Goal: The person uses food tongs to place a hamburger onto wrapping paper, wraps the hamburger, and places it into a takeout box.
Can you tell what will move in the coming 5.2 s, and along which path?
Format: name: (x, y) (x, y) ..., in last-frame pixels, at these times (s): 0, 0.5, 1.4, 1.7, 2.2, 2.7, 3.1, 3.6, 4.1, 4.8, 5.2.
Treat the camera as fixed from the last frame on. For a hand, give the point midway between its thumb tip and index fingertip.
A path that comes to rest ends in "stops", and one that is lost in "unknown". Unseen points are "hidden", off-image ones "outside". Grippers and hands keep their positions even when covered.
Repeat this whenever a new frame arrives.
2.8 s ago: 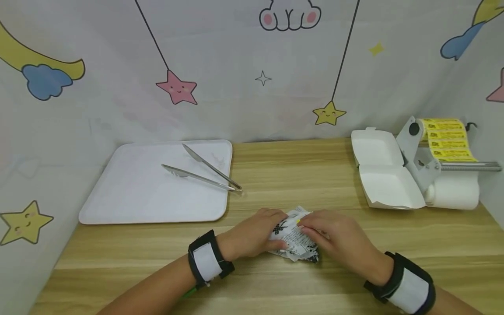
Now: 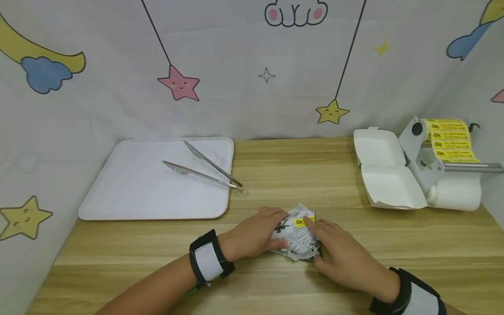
hamburger wrapped in printed paper: (295, 234) (292, 230) (292, 230) (292, 230) (292, 230) (292, 230) (292, 230) (292, 229) (284, 228) stops
clamshell takeout box: (386, 169) (386, 169) (386, 169) (386, 169) (386, 169) (385, 170) (358, 182) (343, 197) (339, 216) (336, 232) (336, 232)
yellow label sticker: (305, 222) (303, 219) (303, 218) (303, 218) (303, 218) (303, 218) (303, 218) (304, 218) (294, 217) (294, 216) (288, 219)
left hand: (284, 227) (282, 223) (213, 210) (220, 203) (226, 209) (238, 213) (257, 226) (274, 235) (264, 233) (266, 224) (268, 224)
right hand: (303, 235) (308, 229) (340, 209) (335, 204) (348, 187) (377, 187) (352, 202) (331, 234) (326, 264) (304, 230) (282, 228)

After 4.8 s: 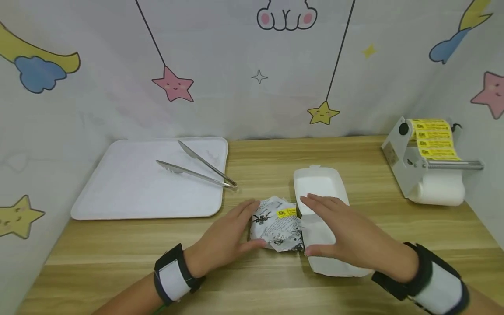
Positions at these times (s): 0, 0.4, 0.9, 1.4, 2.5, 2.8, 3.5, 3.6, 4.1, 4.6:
hamburger wrapped in printed paper: (276, 225) (274, 227) (270, 227) (291, 221) (324, 248) (323, 248) (321, 244) stops
yellow label sticker: (287, 213) (281, 216) (278, 215) (302, 207) (333, 236) (333, 237) (330, 231) stops
left hand: (259, 221) (261, 222) (261, 224) (280, 218) (310, 246) (310, 247) (308, 233) (304, 217) (274, 171) (277, 169)
right hand: (296, 226) (275, 225) (273, 224) (295, 218) (322, 248) (321, 246) (329, 216) (336, 200) (328, 180) (331, 174)

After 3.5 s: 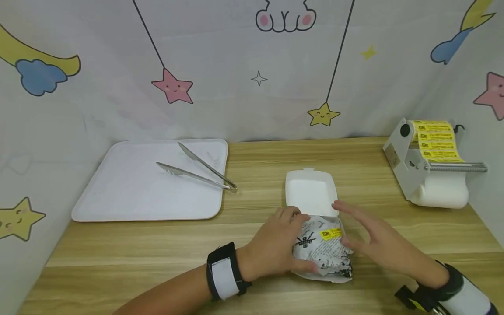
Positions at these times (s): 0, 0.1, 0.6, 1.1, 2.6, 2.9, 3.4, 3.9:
clamshell takeout box: (315, 223) (315, 223) (316, 224) (316, 221) (324, 246) (324, 246) (327, 246) hidden
left hand: (308, 236) (304, 220) (274, 173) (277, 171) (299, 239) (304, 254) (304, 249) unknown
right hand: (329, 218) (336, 202) (328, 182) (331, 176) (333, 248) (330, 250) (322, 255) unknown

